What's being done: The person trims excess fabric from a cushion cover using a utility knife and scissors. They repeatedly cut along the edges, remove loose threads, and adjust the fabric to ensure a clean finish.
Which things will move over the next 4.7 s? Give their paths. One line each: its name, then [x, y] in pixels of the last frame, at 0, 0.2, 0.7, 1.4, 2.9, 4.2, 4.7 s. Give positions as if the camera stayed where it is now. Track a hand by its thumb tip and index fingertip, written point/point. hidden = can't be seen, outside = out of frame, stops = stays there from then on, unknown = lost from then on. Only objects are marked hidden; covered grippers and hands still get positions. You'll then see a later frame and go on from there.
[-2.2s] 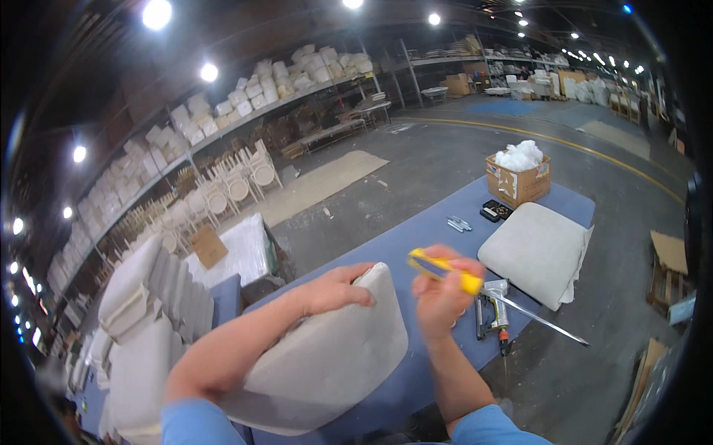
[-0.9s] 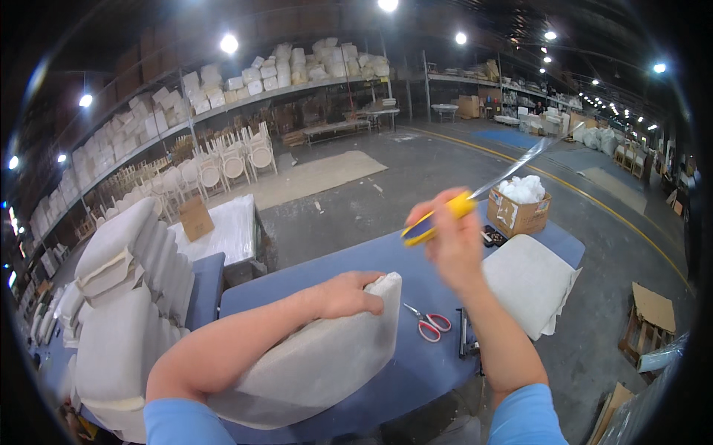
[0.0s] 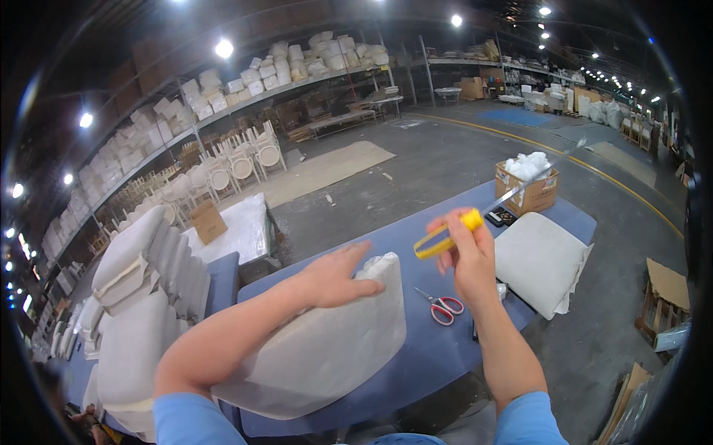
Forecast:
light grey fabric seat cushion: [325, 345] [325, 339] [309, 336] [297, 346] [309, 356] [306, 366] [298, 372]
long screwdriver with yellow and blue handle: [481, 214] [477, 245] [441, 146] [399, 210] [392, 208] [369, 204] [282, 284]
left hand: [371, 292]/[363, 248] [318, 327]/[309, 273] [245, 349]/[235, 321] [242, 370]/[236, 340] [235, 406]/[222, 377] [258, 401]/[252, 378] [264, 398]/[255, 373]
right hand: [451, 216]/[444, 220] [451, 248]/[445, 252] [403, 155]/[397, 163] [378, 229]/[377, 232] [375, 217]/[377, 220] [325, 225]/[321, 224] [267, 297]/[269, 287]

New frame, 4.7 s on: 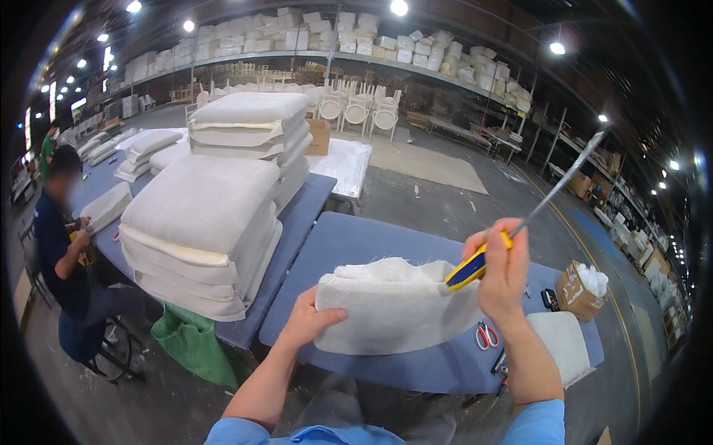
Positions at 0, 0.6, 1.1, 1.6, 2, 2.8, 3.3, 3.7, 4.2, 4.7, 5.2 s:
light grey fabric seat cushion: [396, 309] [391, 307] [393, 311] [398, 302] [395, 306] [425, 300] [399, 294] [361, 305] [341, 302] [419, 308] [429, 323]
long screwdriver with yellow and blue handle: [510, 236] [429, 209] [371, 219] [454, 180] [505, 204] [507, 336] [457, 370] [428, 367] [396, 370] [449, 376] [493, 343]
left hand: [346, 316]/[348, 289] [350, 309]/[350, 281] [354, 309]/[355, 280] [349, 301]/[349, 275] [343, 307]/[341, 280] [329, 192]/[337, 205] [378, 222]/[361, 207] [330, 257]/[321, 241] [344, 217]/[346, 221] [457, 260]/[456, 249] [387, 305]/[372, 288]
right hand: [494, 237]/[492, 232] [409, 217]/[409, 211] [379, 200]/[378, 195] [406, 194]/[403, 189] [481, 204]/[487, 212] [506, 326]/[497, 323] [434, 371]/[436, 356] [408, 374]/[404, 361] [382, 372]/[380, 364] [440, 368]/[440, 364] [492, 333]/[488, 325]

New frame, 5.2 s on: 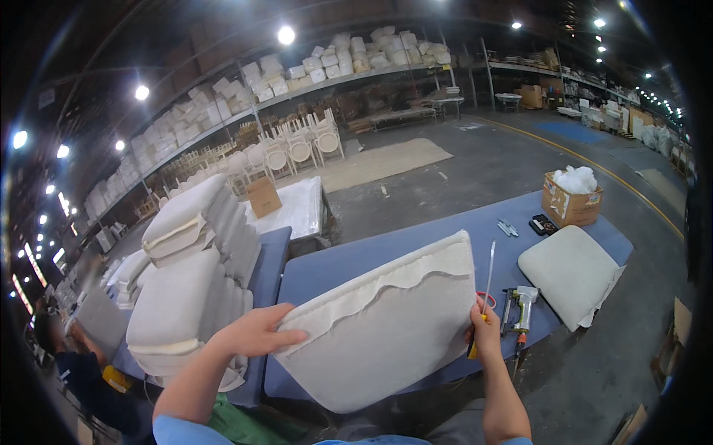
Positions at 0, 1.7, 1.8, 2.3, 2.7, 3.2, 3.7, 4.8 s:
light grey fabric seat cushion: [384, 328] [369, 335] [374, 334] [366, 328] [369, 325] [370, 322] [373, 321] [381, 324]
long screwdriver with yellow and blue handle: [483, 311] [541, 247] [533, 217] [561, 186] [506, 221] [557, 191] [512, 219] [501, 224]
left hand: [310, 333]/[305, 321] [419, 293]/[398, 288] [421, 296]/[399, 292] [420, 296]/[402, 298] [416, 292]/[397, 296] [415, 294]/[397, 297] [409, 293]/[392, 296] [411, 279]/[392, 284]
right hand: [474, 303]/[471, 296] [542, 232]/[528, 257] [535, 200]/[523, 235] [541, 160]/[538, 194] [506, 188]/[508, 219] [519, 170]/[524, 195] [506, 190]/[511, 218] [474, 215]/[484, 237]

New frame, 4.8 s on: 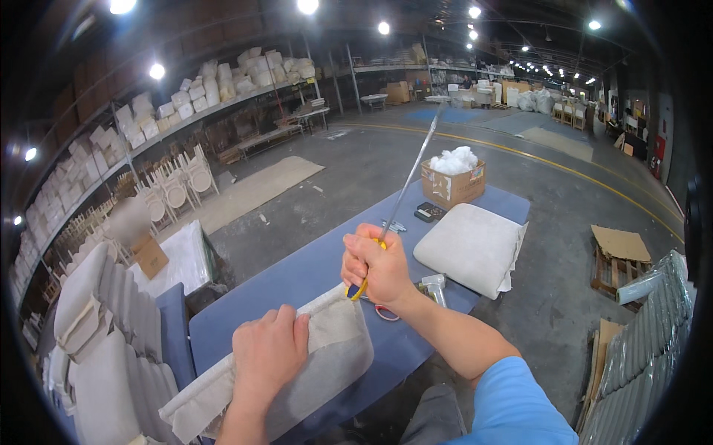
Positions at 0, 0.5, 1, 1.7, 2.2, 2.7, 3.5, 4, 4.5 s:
light grey fabric seat cushion: [295, 373] [276, 375] [278, 384] [278, 377] [271, 385] [279, 385] [259, 366] [275, 363] [278, 364]
long screwdriver with yellow and blue handle: [383, 237] [422, 299] [394, 320] [398, 324] hidden hidden hidden [413, 318] [401, 321]
left hand: [306, 318]/[289, 329] [308, 311]/[298, 319] [325, 319]/[312, 321] [329, 315]/[317, 316] [337, 321]/[322, 324] [362, 351]/[328, 329] [319, 364]/[300, 327] [344, 345]/[339, 305] [366, 321]/[347, 332]
right hand: [350, 236]/[368, 256] [420, 267]/[421, 277] [389, 318]/[389, 310] [389, 326]/[389, 325] [392, 320]/[394, 322] [390, 316]/[389, 320] [381, 348]/[378, 351] [397, 313]/[398, 315] [386, 328]/[398, 324]

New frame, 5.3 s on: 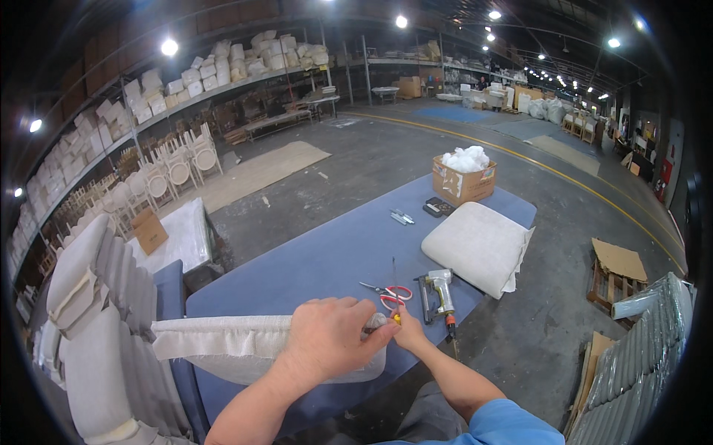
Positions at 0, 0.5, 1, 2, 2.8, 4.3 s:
long screwdriver with yellow and blue handle: [397, 313] [398, 314] [402, 312] [476, 251] [470, 262] [492, 274]
left hand: [392, 328]/[362, 327] [393, 333]/[361, 332] [378, 308]/[350, 295] [386, 342]/[355, 317] [398, 344]/[365, 328] [388, 320]/[352, 316]
right hand: [385, 318]/[393, 315] [387, 319]/[395, 316] [391, 320]/[404, 314] [449, 249]/[447, 256] [449, 263]/[447, 265] [475, 261]/[458, 280]

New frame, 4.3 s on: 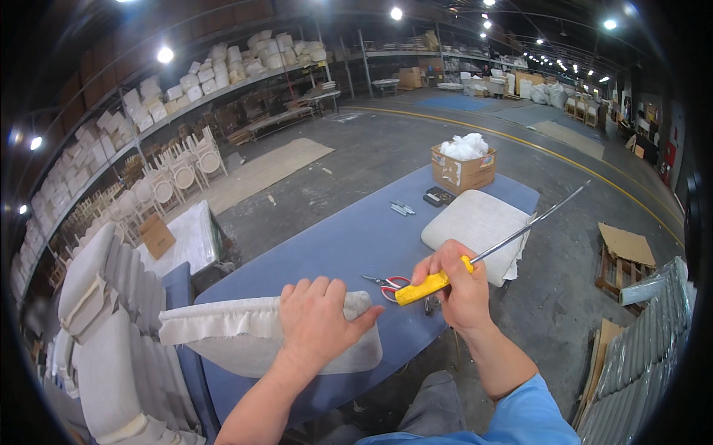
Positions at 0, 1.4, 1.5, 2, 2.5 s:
long screwdriver with yellow and blue handle: [472, 260] [451, 226] [458, 237] [500, 230] [451, 239]
right hand: [453, 248]/[438, 268] [459, 184]/[444, 231] [461, 199]/[445, 244] [525, 179]/[502, 229] [457, 192]/[453, 235]

